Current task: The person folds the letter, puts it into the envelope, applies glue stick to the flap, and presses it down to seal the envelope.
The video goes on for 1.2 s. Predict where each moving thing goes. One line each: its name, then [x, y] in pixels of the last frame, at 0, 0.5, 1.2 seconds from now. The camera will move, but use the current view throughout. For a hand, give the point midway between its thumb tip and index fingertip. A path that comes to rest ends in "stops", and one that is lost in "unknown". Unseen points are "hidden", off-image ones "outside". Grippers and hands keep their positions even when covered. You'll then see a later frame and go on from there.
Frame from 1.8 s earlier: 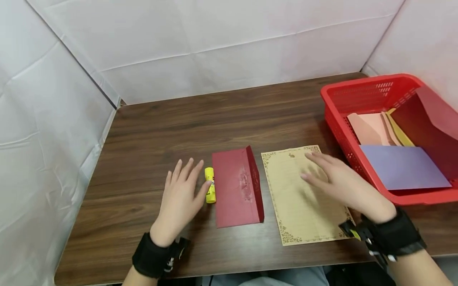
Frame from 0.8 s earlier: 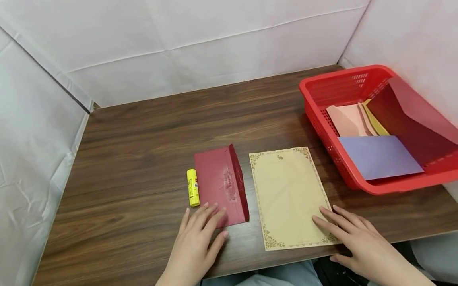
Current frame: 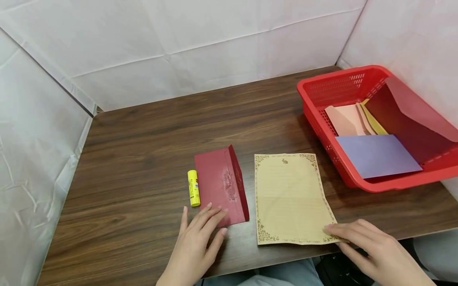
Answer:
tan letter paper with decorative border: [291, 199] [296, 202] [301, 211]
left hand: [229, 218] [238, 216] [256, 198]
right hand: [325, 234] [343, 221] [362, 236]

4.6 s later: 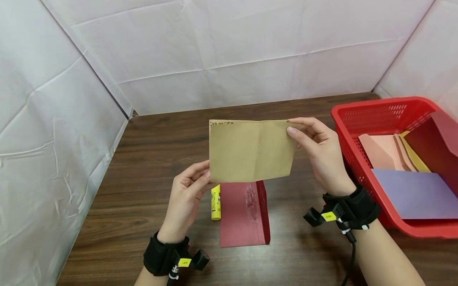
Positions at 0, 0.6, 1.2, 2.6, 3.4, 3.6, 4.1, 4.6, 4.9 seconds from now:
tan letter paper with decorative border: [252, 151] [254, 158] [257, 162] [260, 179] [260, 183] [260, 184] [259, 187] [267, 189] [267, 190]
left hand: [215, 166] [215, 167] [224, 174] [251, 174] [267, 187] [266, 187] [266, 189] [262, 197] [262, 199]
right hand: [289, 126] [287, 133] [283, 137] [273, 151] [282, 147] [283, 150] [272, 162] [279, 160] [280, 161]

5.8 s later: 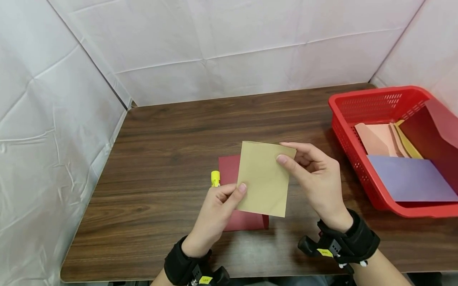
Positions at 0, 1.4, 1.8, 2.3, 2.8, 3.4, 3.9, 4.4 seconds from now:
tan letter paper with decorative border: [264, 178] [253, 165] [254, 170] [244, 189] [246, 179] [263, 171] [258, 152] [260, 152]
left hand: [252, 189] [246, 180] [246, 180] [233, 171] [229, 164] [246, 189] [244, 174] [246, 177]
right hand: [281, 152] [266, 183] [266, 190] [259, 207] [266, 194] [287, 148] [266, 170] [271, 170]

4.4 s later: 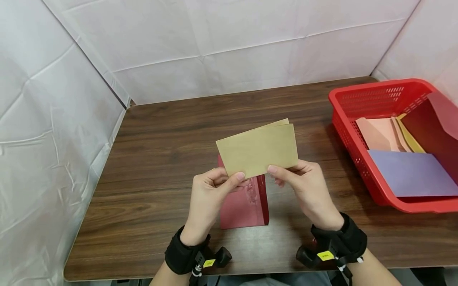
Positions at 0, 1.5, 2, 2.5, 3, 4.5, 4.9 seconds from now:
tan letter paper with decorative border: [258, 149] [251, 195] [257, 197] [262, 201] [256, 186] [246, 179] [254, 189]
left hand: [245, 175] [245, 180] [254, 175] [248, 174] [235, 166] [231, 154] [243, 162]
right hand: [270, 168] [272, 180] [271, 172] [275, 170] [272, 173] [270, 210] [275, 167]

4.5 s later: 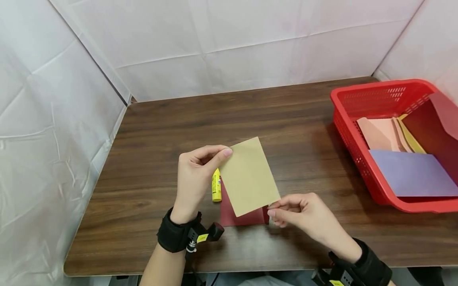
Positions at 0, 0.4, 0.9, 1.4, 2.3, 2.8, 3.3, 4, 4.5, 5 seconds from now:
tan letter paper with decorative border: [248, 176] [257, 187] [253, 185] [261, 176] [275, 162] [284, 161] [285, 165] [292, 176] [297, 177] [291, 176]
dark red envelope: [231, 208] [231, 208] [231, 208] [231, 208] [245, 189] [255, 188] [267, 190] [267, 187] stops
left hand: [234, 151] [245, 159] [243, 157] [247, 153] [238, 178] [248, 181] [258, 182] stops
right hand: [271, 208] [278, 165] [272, 194] [280, 183] [292, 171] [300, 171] [301, 174] [304, 176] [307, 173] [302, 170]

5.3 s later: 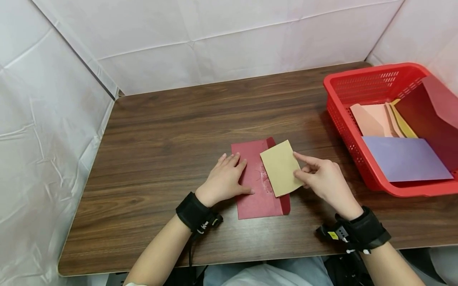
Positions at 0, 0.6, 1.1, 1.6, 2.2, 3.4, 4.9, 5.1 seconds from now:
tan letter paper with decorative border: [281, 168] [286, 166] [284, 165] [284, 164] [284, 168] [278, 173] [277, 177] [277, 177]
right hand: [296, 161] [298, 159] [297, 158] [295, 155] [292, 160] [282, 167] [284, 180] [285, 183]

